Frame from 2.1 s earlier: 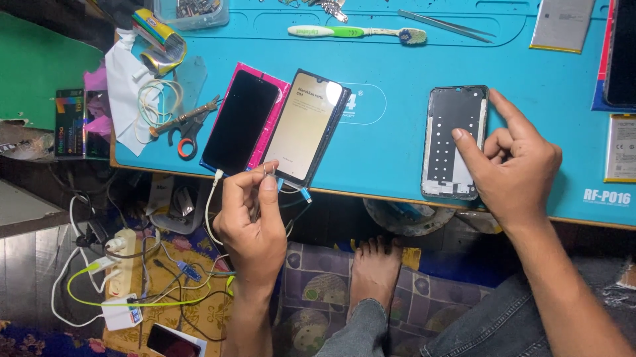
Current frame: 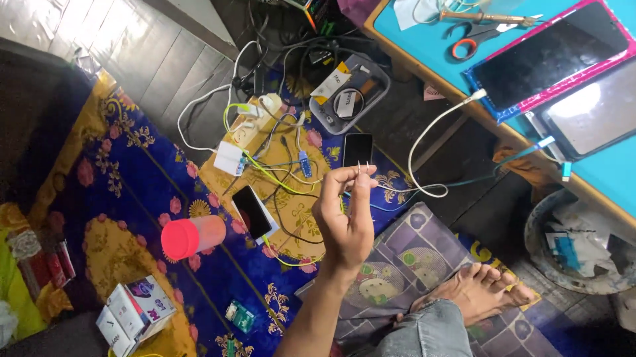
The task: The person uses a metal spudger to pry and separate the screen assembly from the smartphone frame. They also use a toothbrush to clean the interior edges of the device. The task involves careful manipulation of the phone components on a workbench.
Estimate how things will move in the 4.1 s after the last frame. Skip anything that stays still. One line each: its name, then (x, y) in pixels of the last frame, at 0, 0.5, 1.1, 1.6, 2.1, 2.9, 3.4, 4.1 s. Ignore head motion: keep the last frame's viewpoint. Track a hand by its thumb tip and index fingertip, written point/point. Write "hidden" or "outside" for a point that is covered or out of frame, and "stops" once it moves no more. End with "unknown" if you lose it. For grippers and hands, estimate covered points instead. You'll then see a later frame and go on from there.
curved metal tweezers: (356, 185) (369, 181) (518, 162) (616, 158) (618, 160) (601, 151) (510, 152) (568, 172)
left hand: (361, 176)/(368, 176) (373, 172)/(381, 171) (531, 159)/(529, 161) outside/(624, 157) outside/(622, 161) (623, 150)/(612, 149) (543, 148)/(534, 143) (600, 176)/(594, 173)

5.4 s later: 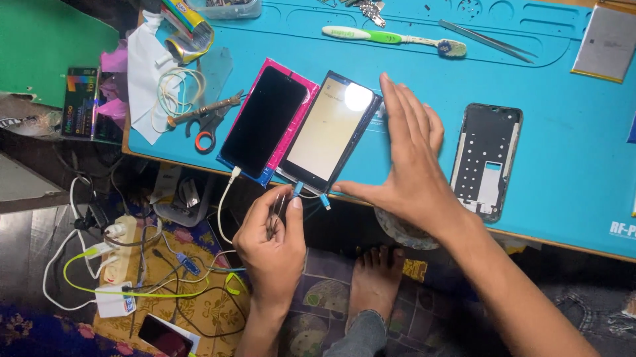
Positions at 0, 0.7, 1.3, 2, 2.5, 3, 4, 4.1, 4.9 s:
black smartphone frame: (485, 163) (485, 163) (485, 163) (485, 163) (485, 163) (483, 162) hidden hidden (509, 164)
curved metal tweezers: (275, 215) (278, 216) (272, 215) (275, 215) (263, 222) (309, 238) (216, 301) (218, 299) (276, 262)
left hand: (295, 202)/(291, 189) (297, 203)/(295, 188) (293, 205)/(290, 187) (297, 205)/(293, 187) (281, 206)/(281, 193) (326, 228)/(330, 215) (225, 288)/(228, 275) (228, 286)/(230, 273) (282, 263)/(281, 245)
right hand: (332, 191)/(382, 83) (331, 184)/(375, 88) (331, 184)/(373, 90) (331, 182)/(372, 91) (355, 178)/(405, 83) (470, 162)/(529, 113) (360, 286)/(374, 269) (358, 290)/(372, 271) (519, 150)/(535, 178)

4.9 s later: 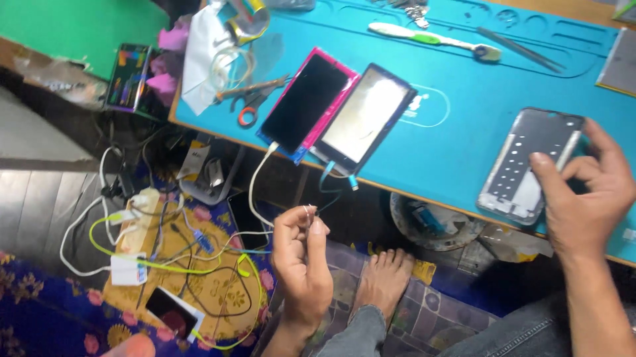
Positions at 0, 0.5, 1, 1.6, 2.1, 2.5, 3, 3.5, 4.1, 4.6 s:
black smartphone frame: (531, 166) (521, 166) (526, 163) (524, 176) (526, 166) (543, 157) (542, 143) stops
curved metal tweezers: (308, 226) (440, 194) (462, 178) (457, 159) (448, 172) (451, 165) (455, 159) (460, 161) (444, 164) (445, 165)
left hand: (314, 227)/(314, 212) (447, 195)/(451, 192) (474, 178)/(472, 179) (483, 162)/(478, 151) (459, 169)/(462, 168) (461, 163)/(462, 164) (465, 158)/(468, 155) (466, 159)/(470, 157) (455, 158)/(450, 166) (458, 159)/(454, 167)
right hand: (542, 154)/(555, 182) (529, 153)/(569, 120) (530, 154)/(573, 117) (526, 173)/(531, 133) (500, 201)/(545, 132) (540, 184)/(571, 133) (536, 173)/(619, 103) (549, 147)/(620, 105) (554, 149)/(613, 110) (553, 149)/(609, 115)

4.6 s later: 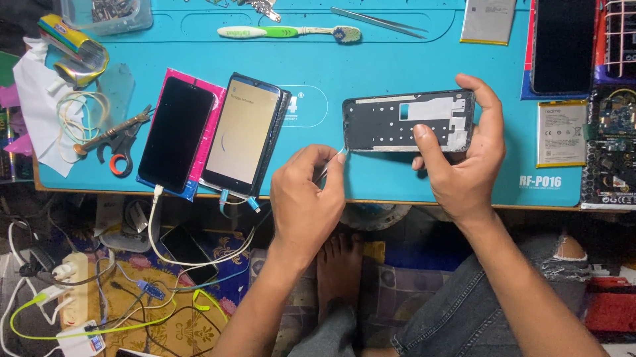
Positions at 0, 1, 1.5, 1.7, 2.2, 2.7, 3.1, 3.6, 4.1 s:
curved metal tweezers: (329, 167) (334, 167) (336, 169) (334, 170) (328, 168) (326, 165) (328, 152) (324, 155) (322, 160)
left hand: (337, 157)/(338, 165) (344, 157)/(344, 166) (347, 158)/(346, 170) (344, 159)/(343, 167) (339, 156)/(337, 166) (335, 154)/(334, 162) (336, 142)/(334, 152) (335, 144)/(334, 152) (335, 146)/(333, 157)
right hand: (421, 125)/(457, 80) (420, 123)/(454, 82) (412, 128)/(456, 97) (410, 135)/(459, 109) (411, 130)/(457, 109) (411, 127)/(449, 99) (413, 120)/(446, 85) stops

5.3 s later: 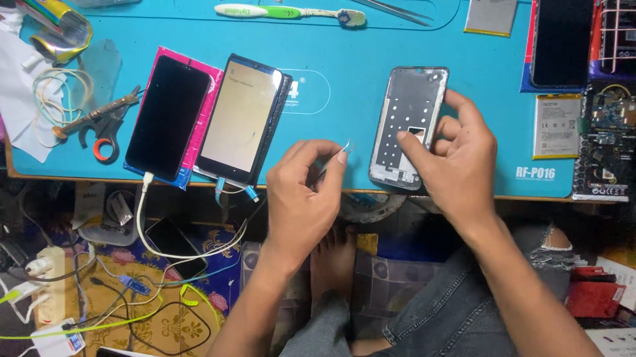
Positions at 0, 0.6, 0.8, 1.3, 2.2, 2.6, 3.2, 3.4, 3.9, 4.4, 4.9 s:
black smartphone frame: (408, 128) (409, 113) (408, 112) (407, 113) (405, 114) (412, 119) (472, 111) (465, 121) (471, 133) (450, 127) (475, 119)
curved metal tweezers: (329, 164) (348, 164) (352, 164) (354, 146) (340, 144) (331, 122) stops
green and white toothbrush: (290, 13) (290, 13) (290, 13) (290, 13) (290, 13) (291, 12) (409, 26) (414, 75) (415, 103) (409, 127) (395, 156)
left hand: (339, 155)/(344, 160) (361, 155)/(358, 158) (362, 155)/(360, 158) (362, 136)/(361, 146) (345, 141)/(349, 140) (298, 48)/(303, 16) (393, 31)/(405, 24) (402, 87)/(417, 80) (393, 131)/(414, 104) (388, 157)/(400, 128) (377, 183)/(389, 158)
right hand: (402, 133)/(431, 91) (415, 102)/(453, 57) (413, 103)/(450, 56) (411, 107)/(450, 58) (411, 106)/(439, 71) (409, 111)/(430, 99) (495, 73)/(462, 68) (542, 69)/(454, 71) (541, 75)/(455, 82) (523, 82)/(446, 51) (574, 65)/(477, 35)

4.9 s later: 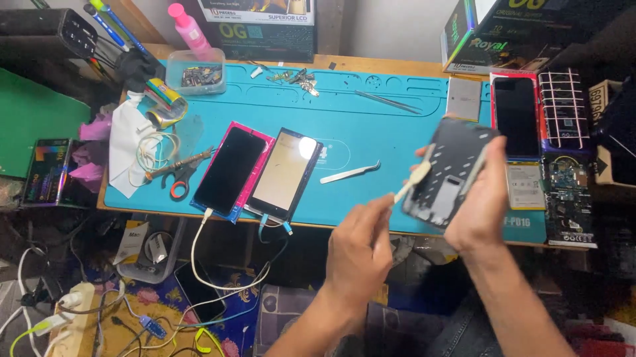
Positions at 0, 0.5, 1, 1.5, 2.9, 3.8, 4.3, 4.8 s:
black smartphone frame: (450, 174) (423, 190) (477, 172) (484, 164) (433, 193) (415, 178) stops
curved metal tweezers: (350, 174) (350, 174) (350, 174) (350, 174) (362, 171) (349, 198) stops
green and white toothbrush: (396, 197) (394, 183) (406, 209) (418, 226) (311, 118) stops
left hand: (384, 216)/(392, 199) (383, 204)/(392, 184) (393, 229)/(401, 210) (402, 243)/(414, 224) (365, 178)/(357, 170) (356, 192)/(361, 192) stops
right hand: (504, 141)/(446, 122) (459, 151)/(408, 141) (538, 148)/(478, 125) (551, 150)/(500, 111) (437, 214)/(445, 176) (421, 176)/(430, 175) (432, 172)/(460, 139) (423, 174)/(455, 142)

